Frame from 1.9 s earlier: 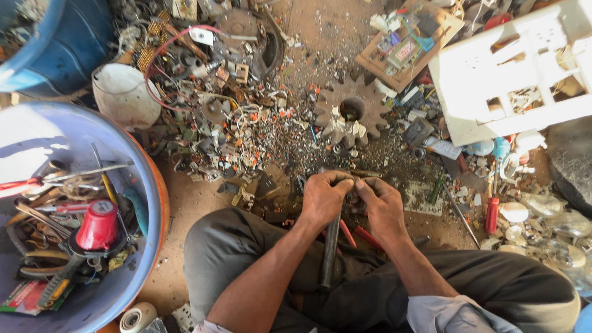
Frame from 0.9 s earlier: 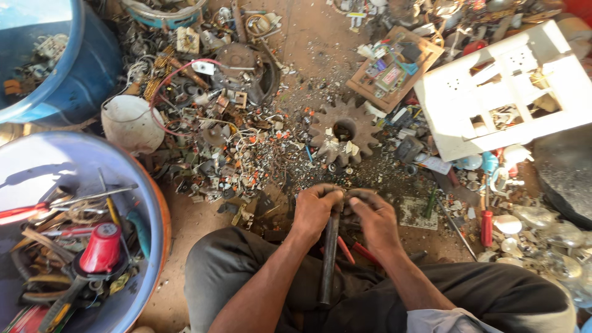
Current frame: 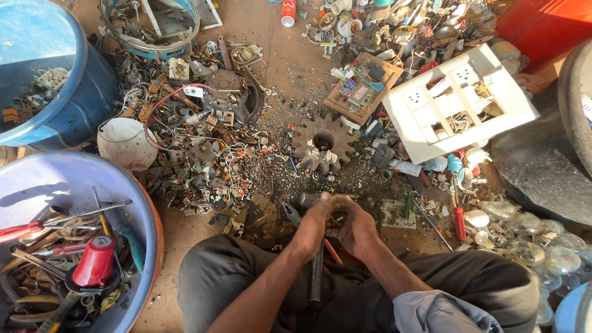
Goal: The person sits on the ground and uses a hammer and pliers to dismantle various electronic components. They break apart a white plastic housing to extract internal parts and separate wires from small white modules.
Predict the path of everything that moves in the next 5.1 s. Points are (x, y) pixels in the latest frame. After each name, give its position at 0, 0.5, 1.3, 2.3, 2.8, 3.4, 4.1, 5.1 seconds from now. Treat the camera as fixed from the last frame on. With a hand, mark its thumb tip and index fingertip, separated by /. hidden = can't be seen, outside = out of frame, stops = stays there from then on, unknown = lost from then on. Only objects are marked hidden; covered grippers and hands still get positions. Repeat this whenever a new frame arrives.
left hand: (320, 191)/(343, 198) (285, 174)/(296, 178) (309, 184)/(309, 184) (265, 169)/(264, 163) (272, 170)/(271, 165) (280, 169)/(281, 165) (204, 200)/(205, 192) (250, 207)/(245, 201)
right hand: (348, 198)/(333, 204) (488, 246)/(485, 238) (398, 193)/(408, 189) (283, 163)/(288, 162) (320, 170)/(320, 158) (335, 178)/(337, 171) (306, 253)/(317, 223) (318, 244)/(328, 216)

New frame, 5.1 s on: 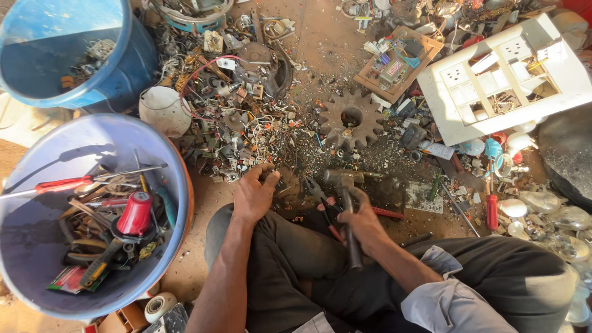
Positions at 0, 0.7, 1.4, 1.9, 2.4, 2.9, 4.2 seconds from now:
steel hammer: (350, 211) (337, 205) (335, 203) (335, 203) (343, 212) stops
left hand: (275, 172)/(271, 166) (140, 254)/(137, 242) (30, 232)/(27, 228) (54, 247)/(50, 253) (97, 249)/(100, 246) (97, 272)/(100, 259) (325, 108)/(319, 92)
right hand: (339, 214)/(351, 190) (331, 210)/(347, 199) (331, 211)/(348, 208) (329, 211)/(347, 206) (335, 216)/(351, 203) (332, 220)/(349, 209) (331, 225)/(351, 209)

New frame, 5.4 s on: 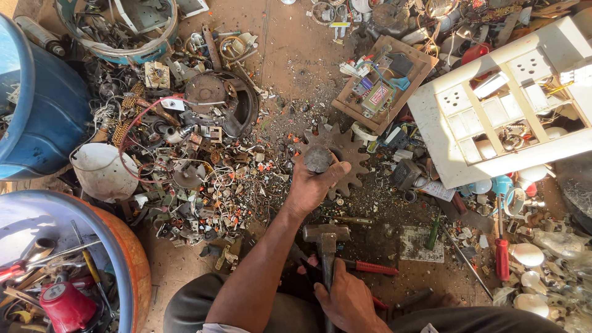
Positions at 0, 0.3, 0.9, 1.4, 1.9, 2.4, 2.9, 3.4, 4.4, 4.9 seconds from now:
steel hammer: (328, 266) (329, 266) (331, 263) (442, 212) (389, 191) (392, 188) (387, 193) (373, 270) (351, 302) (351, 302)
steel chisel: (317, 162) (317, 162) (328, 167) (332, 164) (325, 164) (328, 166) (328, 170) (284, 158) (299, 183) (324, 237)
left hand: (347, 166)/(337, 174) (347, 167)/(337, 174) (354, 173)/(342, 180) (356, 175)/(350, 177) (353, 176)/(356, 172) (354, 178)/(354, 177) (352, 180)/(355, 170) (295, 143)/(287, 151) (314, 201)/(318, 188) (335, 250)/(329, 242)
right hand: (319, 288)/(340, 268) (320, 288)/(338, 268) (325, 274)/(326, 265) (420, 262)/(449, 208) (399, 245)/(411, 181) (405, 243)/(421, 180) (399, 249)/(413, 186) (363, 281)/(367, 264) (355, 259)/(352, 243) (384, 260)/(373, 249)

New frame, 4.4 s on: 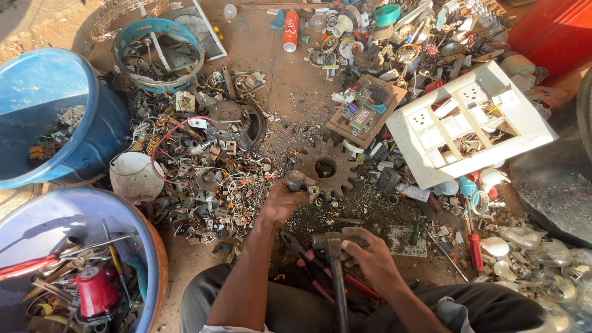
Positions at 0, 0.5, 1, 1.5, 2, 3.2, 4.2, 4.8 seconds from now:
steel chisel: (297, 182) (320, 228) (329, 185) (303, 174) (282, 199) (351, 224) (338, 215) (324, 221)
green circuit board strip: (415, 232) (415, 232) (415, 232) (415, 232) (415, 232) (415, 232) (415, 232) (446, 228)
left hand: (309, 197)/(312, 186) (328, 236)/(323, 232) (329, 189)/(320, 180) (304, 180)/(303, 181) (296, 206)/(295, 206) (348, 236)/(340, 228) (338, 227)/(330, 222) (315, 231)/(311, 225)
right hand: (345, 243)/(343, 233) (369, 239)/(360, 232) (557, 284)/(572, 270) (451, 219)/(448, 217) (468, 224)/(460, 220) (435, 277)/(440, 274) (385, 246)/(395, 242) (442, 233)/(444, 236)

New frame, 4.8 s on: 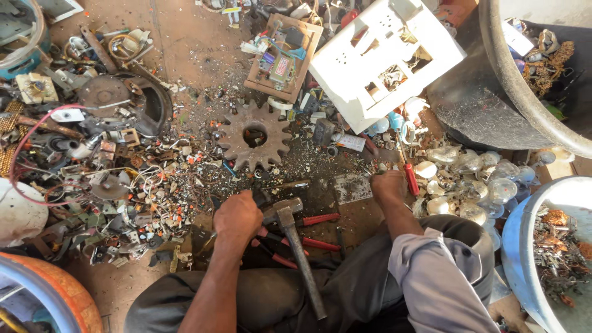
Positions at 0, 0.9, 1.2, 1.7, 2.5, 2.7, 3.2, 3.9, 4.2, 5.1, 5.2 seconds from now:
steel hammer: (297, 248) (297, 248) (297, 248) (297, 248) (297, 248) (297, 248) (296, 233) (322, 137) (309, 161) (298, 159) (306, 147)
steel chisel: (260, 199) (263, 197) (270, 198) (260, 179) (245, 200) stops
white plastic housing with orange label: (349, 142) (349, 142) (349, 142) (349, 142) (306, 181) (247, 163) (247, 163) stops
green circuit board strip: (377, 171) (523, 156) hidden hidden hidden hidden hidden hidden hidden hidden hidden
left hand: (254, 211)/(248, 204) (259, 209)/(257, 203) (262, 209)/(260, 203) (263, 200)/(260, 191) (300, 193)/(298, 184) (250, 172)/(233, 158) (242, 173)/(228, 155) (245, 172)/(232, 156) (245, 172)/(232, 158) (240, 178)/(229, 165) (238, 178)/(229, 164)
right hand: (374, 177)/(377, 179) (501, 186)/(496, 178) (575, 225)/(573, 234) (370, 188)/(364, 180) (303, 209)/(304, 202) (290, 233)/(301, 226) (286, 238)/(292, 239) (317, 170)/(314, 161) (299, 185)/(300, 176) (300, 173)/(303, 181) (306, 174)/(305, 178)

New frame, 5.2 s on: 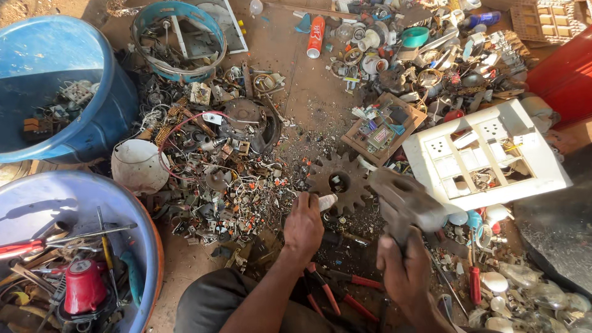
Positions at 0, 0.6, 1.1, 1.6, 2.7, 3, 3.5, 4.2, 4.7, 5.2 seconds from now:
steel hammer: (403, 217) (452, 262) (407, 224) (378, 215) (371, 260) stops
white plastic housing with orange label: (326, 202) (325, 205) (325, 203) (321, 206) (579, 210) hidden hidden hidden hidden hidden
dark grey box-shaped module: (400, 203) (400, 203) (400, 203) (400, 203) (400, 203) (400, 203) (400, 203) (401, 201) (365, 224) (355, 219)
small white and green electronic part with wires: hidden hidden hidden hidden (342, 186) (344, 182) (316, 162) hidden hidden hidden
left hand: (314, 213)/(311, 198) (314, 210)/(311, 195) (318, 218)/(311, 208) (318, 217)/(310, 208) (344, 211)/(337, 196) (337, 194)/(334, 189) (300, 172)/(298, 174) (331, 234)/(324, 217) (356, 240)/(360, 213) (343, 214)/(348, 224)
right hand: (386, 238)/(382, 240) (404, 263)/(401, 253) (386, 242)/(384, 242) (369, 234)/(376, 231) (527, 220)/(524, 216) (396, 233)/(396, 222) (353, 233)/(355, 225) (393, 203)/(408, 197) (369, 234)/(370, 211) (363, 231)/(359, 213)

